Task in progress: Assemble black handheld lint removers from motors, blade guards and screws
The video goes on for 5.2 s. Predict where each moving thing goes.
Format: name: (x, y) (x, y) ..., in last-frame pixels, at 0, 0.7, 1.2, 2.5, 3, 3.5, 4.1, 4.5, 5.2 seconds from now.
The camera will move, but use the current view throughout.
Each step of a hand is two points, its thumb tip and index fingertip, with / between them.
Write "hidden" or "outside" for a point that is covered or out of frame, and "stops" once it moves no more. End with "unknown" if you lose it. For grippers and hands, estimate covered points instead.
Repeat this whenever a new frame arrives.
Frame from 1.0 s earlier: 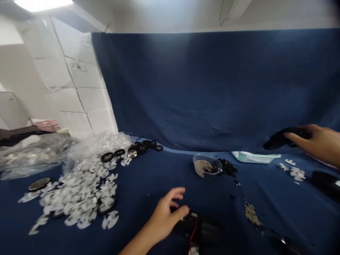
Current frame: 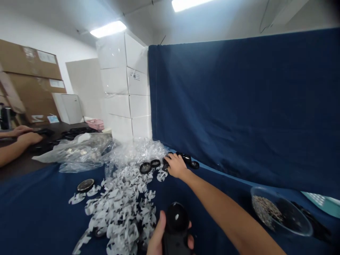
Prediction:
black lint remover body: (176, 232) (177, 251) outside outside outside outside outside outside outside
white plastic blade rotor: hidden (174, 169) outside outside outside outside outside outside outside
left hand: (164, 209)/(190, 228) (168, 214)/(190, 233) outside/(266, 238) outside unknown
right hand: (163, 167)/(163, 161) (169, 172)/(169, 166) outside/(336, 248) unknown

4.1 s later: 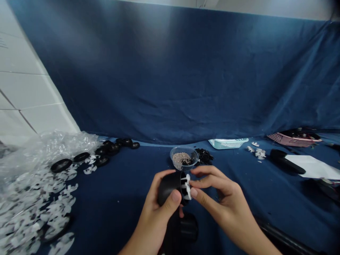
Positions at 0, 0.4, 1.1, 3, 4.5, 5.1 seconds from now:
black lint remover body: (171, 209) (162, 216) (162, 235) (170, 229) (191, 212) (189, 214)
white plastic blade rotor: (186, 187) (198, 193) (211, 237) hidden hidden hidden
left hand: (179, 188)/(176, 176) (163, 195)/(169, 184) (145, 204)/(176, 196) (174, 214)/(177, 197) (185, 189)/(180, 174) (183, 189)/(175, 180)
right hand: (192, 190)/(191, 190) (197, 195)/(197, 179) (215, 229)/(205, 216) unknown

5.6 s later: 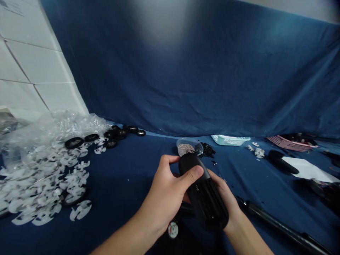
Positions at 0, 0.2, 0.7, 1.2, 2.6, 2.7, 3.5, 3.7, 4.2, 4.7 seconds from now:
black lint remover body: (203, 191) (206, 191) (198, 191) (130, 190) (154, 219) (160, 227) (167, 220) (173, 212) (173, 191) (178, 204)
round metal mesh blade guard: (110, 144) (110, 144) (110, 144) (110, 144) (176, 185) (187, 197) (193, 196) (195, 192) (189, 176) hidden
left hand: (201, 164)/(185, 160) (199, 162)/(187, 160) (191, 165)/(183, 160) (132, 165)/(139, 168) (151, 181)/(172, 202) (158, 186)/(182, 213) (169, 187)/(181, 186) (176, 187)/(178, 178) (176, 174)/(169, 163) (181, 182)/(177, 167)

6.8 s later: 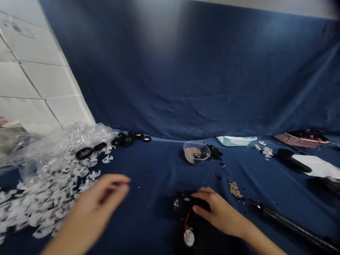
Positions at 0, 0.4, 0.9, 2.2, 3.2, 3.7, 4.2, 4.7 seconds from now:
black lint remover housing with wired motor: (192, 209) (194, 206) (196, 215) (193, 213) (193, 229) (192, 230) (189, 231) (186, 231)
small black switch button: hidden hidden hidden (228, 199) (215, 205) (213, 207) (214, 214) (215, 218)
left hand: (147, 188)/(147, 182) (187, 201)/(195, 197) (189, 216)/(198, 201) (191, 194)/(183, 180) (204, 207)/(192, 186) (203, 210)/(193, 189) (203, 213)/(194, 188) (201, 211)/(194, 185)
right hand: (195, 207)/(189, 200) (202, 209)/(195, 200) (204, 217)/(197, 205) (229, 206)/(222, 192) (213, 213)/(207, 200) (212, 214)/(207, 202) (212, 222)/(208, 213) (213, 227)/(210, 215)

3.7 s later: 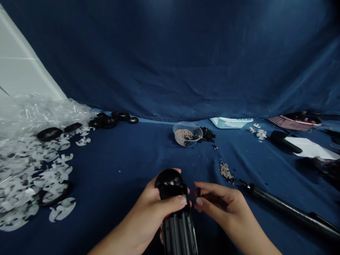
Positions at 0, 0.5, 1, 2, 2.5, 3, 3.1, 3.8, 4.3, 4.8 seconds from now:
black lint remover housing with wired motor: (176, 212) (173, 213) (172, 213) (166, 213) (165, 212) (142, 206) (140, 206) stops
small black switch button: (198, 193) (198, 201) (198, 206) (192, 200) (192, 188) hidden hidden hidden hidden hidden
left hand: (186, 197)/(177, 173) (185, 201)/(178, 172) (183, 198)/(179, 169) (174, 201)/(175, 169) (173, 200)/(173, 168) (147, 191)/(160, 161) (144, 191)/(158, 160) (143, 195)/(158, 161) stops
right hand: (196, 200)/(192, 187) (195, 210)/(192, 199) (195, 216)/(193, 203) (193, 200)/(192, 200) (190, 188)/(189, 188) (177, 203)/(166, 197) (174, 207)/(163, 200) (168, 195)/(162, 192) (165, 195)/(163, 191) (163, 198)/(159, 199)

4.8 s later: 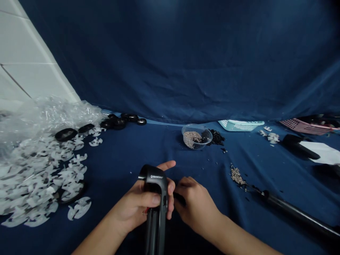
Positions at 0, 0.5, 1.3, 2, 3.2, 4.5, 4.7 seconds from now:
black lint remover housing with wired motor: (157, 210) (157, 210) (160, 211) (160, 210) (160, 211) (162, 207) (163, 207)
small black switch button: hidden (190, 197) (193, 206) (195, 214) (169, 203) (176, 194) (176, 194)
left hand: (161, 200)/(173, 164) (163, 200)/(173, 164) (165, 199)/(174, 164) (166, 200)/(174, 164) (168, 201)/(175, 166) (171, 193)/(172, 163) (172, 192)/(172, 163)
right hand: (176, 201)/(172, 202) (192, 203)/(186, 193) (202, 233)/(186, 222) (197, 216)/(192, 206) (178, 209)/(168, 202) (185, 202)/(177, 186) (187, 200)/(176, 180)

